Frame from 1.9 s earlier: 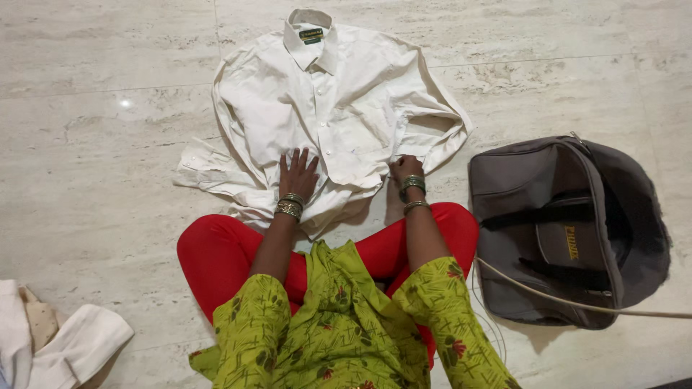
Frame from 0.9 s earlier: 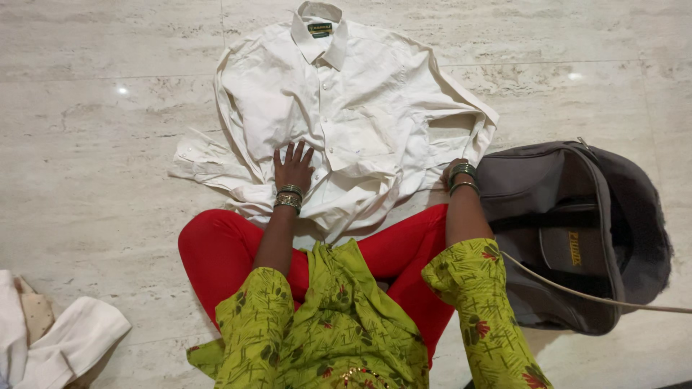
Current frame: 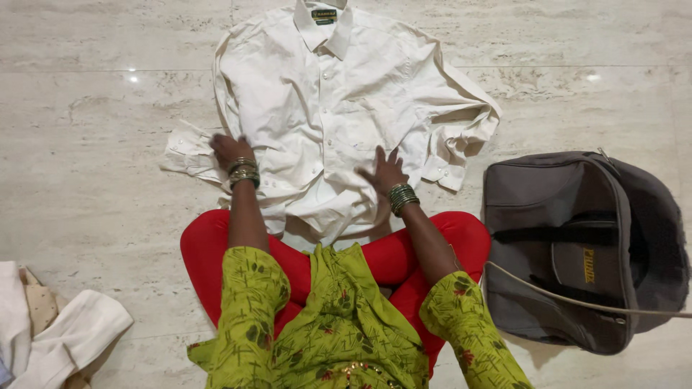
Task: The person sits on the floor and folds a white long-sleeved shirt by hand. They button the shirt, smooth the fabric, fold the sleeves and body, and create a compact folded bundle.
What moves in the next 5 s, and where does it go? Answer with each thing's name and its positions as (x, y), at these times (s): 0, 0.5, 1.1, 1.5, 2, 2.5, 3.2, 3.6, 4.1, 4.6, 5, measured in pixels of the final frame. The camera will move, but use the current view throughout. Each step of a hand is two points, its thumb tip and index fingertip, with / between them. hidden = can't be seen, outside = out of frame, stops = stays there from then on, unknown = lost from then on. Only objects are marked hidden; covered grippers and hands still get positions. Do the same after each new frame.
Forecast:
white long-sleeved shirt: (330, 123) (327, 126) (326, 110) (323, 104) (331, 99) (335, 108) (329, 108) (330, 109) (331, 111) stops
left hand: (240, 136)/(216, 133) (128, 106)/(111, 104) (329, 167)/(324, 131) (297, 146)/(277, 126) (266, 165)/(251, 166) (258, 177)/(266, 169) (301, 198)/(260, 167) (279, 180)/(284, 169) (328, 235)/(317, 227) (314, 207)/(324, 188) (338, 230)/(343, 218)
right hand: (357, 173)/(382, 147) (369, 188)/(384, 146) (345, 166)/(358, 136) (388, 127)/(392, 120) (385, 181)/(397, 171) (429, 179)/(428, 156) (349, 197)/(344, 187) (326, 230)/(331, 226) (345, 213)/(343, 208) (368, 200)/(372, 190) (376, 186)/(376, 181)

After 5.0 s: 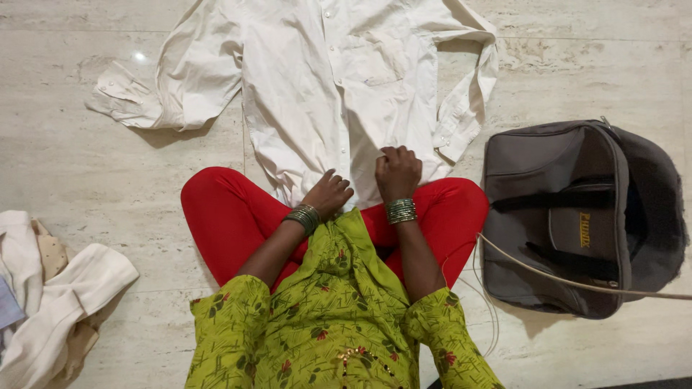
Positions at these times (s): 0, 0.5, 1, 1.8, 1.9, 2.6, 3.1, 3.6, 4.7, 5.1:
white long-sleeved shirt: (339, 84) (339, 85) (339, 83) (339, 84) (343, 85) (343, 91) (346, 95) (350, 97) stops
left hand: (343, 202)/(348, 191) (273, 159)/(256, 154) (263, 142)/(251, 143) (334, 170)/(324, 152) (334, 189)/(325, 169) (347, 223)/(347, 213) (351, 226)/(349, 218) (356, 226)/(358, 221) (348, 140)/(348, 140) (349, 138)/(349, 144)
right hand: (382, 158)/(383, 152) (426, 142)/(430, 137) (412, 141)/(417, 143) (377, 155)/(385, 142) (370, 177)/(373, 164) (363, 190)/(367, 188) (359, 198)/(365, 195) (355, 202)/(367, 201) (351, 145)/(359, 140) (359, 138)/(361, 135)

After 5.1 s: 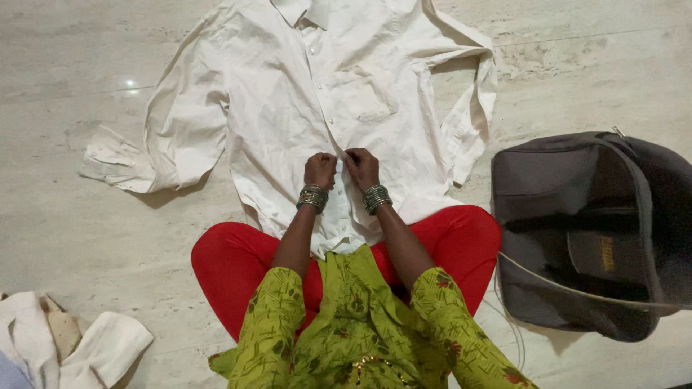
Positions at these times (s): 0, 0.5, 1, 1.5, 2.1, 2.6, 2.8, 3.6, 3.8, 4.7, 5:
left hand: (335, 155)/(336, 162) (335, 156)/(335, 164) (337, 160)/(338, 163) (333, 160)/(336, 160) (336, 155)/(332, 157) (334, 173)/(331, 175) (336, 183)/(335, 181) (335, 178)/(336, 184) (336, 178)/(337, 185) (335, 178)/(337, 181) (332, 178)/(333, 188)
right hand: (345, 154)/(348, 150) (346, 158)/(346, 153) (343, 157)/(343, 152) (340, 159)/(342, 154) (339, 159)/(343, 153) (336, 174)/(346, 175) (337, 187)/(347, 184) (346, 182)/(347, 177) (344, 182)/(345, 176) (339, 181)/(339, 176) (338, 185)/(340, 179)

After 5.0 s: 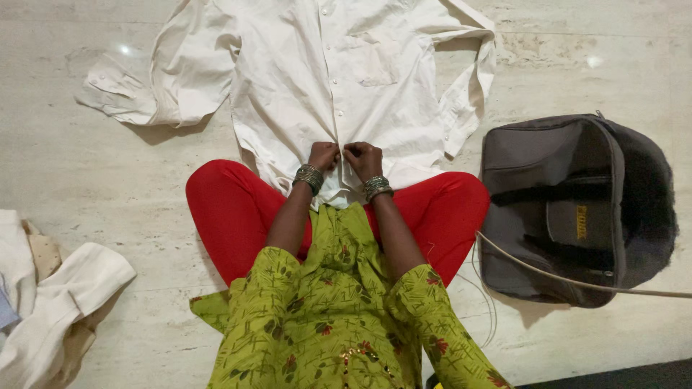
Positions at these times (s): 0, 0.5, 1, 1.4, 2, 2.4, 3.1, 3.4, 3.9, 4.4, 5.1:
left hand: (339, 145)/(339, 155) (342, 145)/(339, 153) (342, 147)/(338, 155) (343, 159)/(336, 161) (343, 181)/(340, 180) (345, 177)/(341, 181) (345, 176)/(347, 181) (347, 180)/(351, 182) (351, 179)/(352, 187) (352, 185)/(352, 190) (350, 188)/(346, 192)
right hand: (345, 151)/(347, 146) (344, 151)/(345, 148) (345, 152)/(346, 150) (353, 165)/(359, 166) (354, 180)/(355, 177) (352, 180)/(355, 178) (353, 181)/(352, 176) (352, 180)/(355, 178) (353, 185)/(359, 182) (353, 192)/(357, 189) (357, 193)/(357, 189)

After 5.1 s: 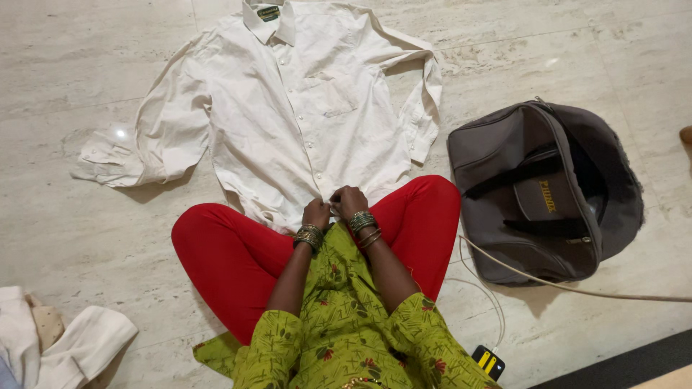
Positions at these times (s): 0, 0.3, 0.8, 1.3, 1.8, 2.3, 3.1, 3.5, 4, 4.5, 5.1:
white long-sleeved shirt: (302, 117) (302, 117) (307, 119) (308, 124) (309, 121) (320, 120) (331, 120) (316, 147) (308, 150) (305, 156) (298, 163)
left hand: (328, 202)/(325, 207) (325, 200)/(322, 200) (405, 316)/(409, 299) (473, 313)/(488, 296) (299, 156)/(300, 148) (235, 166)/(234, 138) (245, 151)/(250, 154) (263, 181)/(254, 163) (258, 177)/(261, 173) (254, 182)/(250, 186) (264, 214)/(250, 194)
right hand: (333, 203)/(333, 199) (331, 199)/(332, 197) (329, 200)/(334, 198) (326, 199)/(333, 197) (301, 215)/(317, 176) (365, 179)/(358, 170) (365, 171)/(361, 145) (336, 195)/(325, 187) (338, 190)/(338, 165) (342, 178)/(338, 167) (338, 167)/(337, 165)

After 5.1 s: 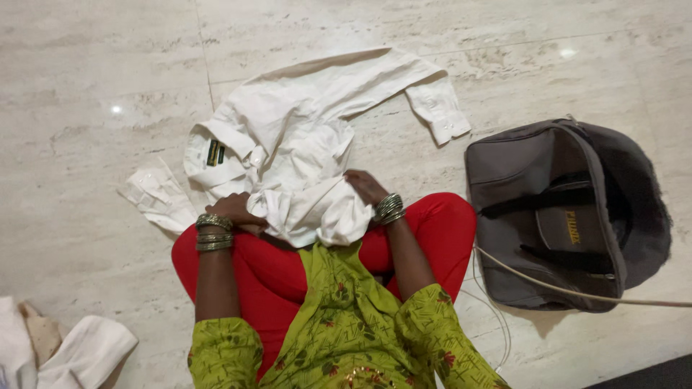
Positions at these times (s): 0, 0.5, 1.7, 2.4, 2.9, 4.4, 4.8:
white long-sleeved shirt: (299, 171) (301, 171) (288, 183) (265, 212) (280, 176) (288, 130) (292, 131)
left hand: (262, 226)/(248, 203) (255, 222)/(253, 206) (211, 207)/(193, 183) (145, 224)/(136, 204) (185, 146)/(189, 140) (225, 164)/(201, 166) (219, 156)/(202, 154)
right hand: (343, 177)/(342, 173) (346, 134)/(355, 101) (346, 210)/(360, 150) (353, 196)/(349, 189) (361, 176)/(367, 141) (388, 135)/(395, 142) (429, 103)/(447, 92)

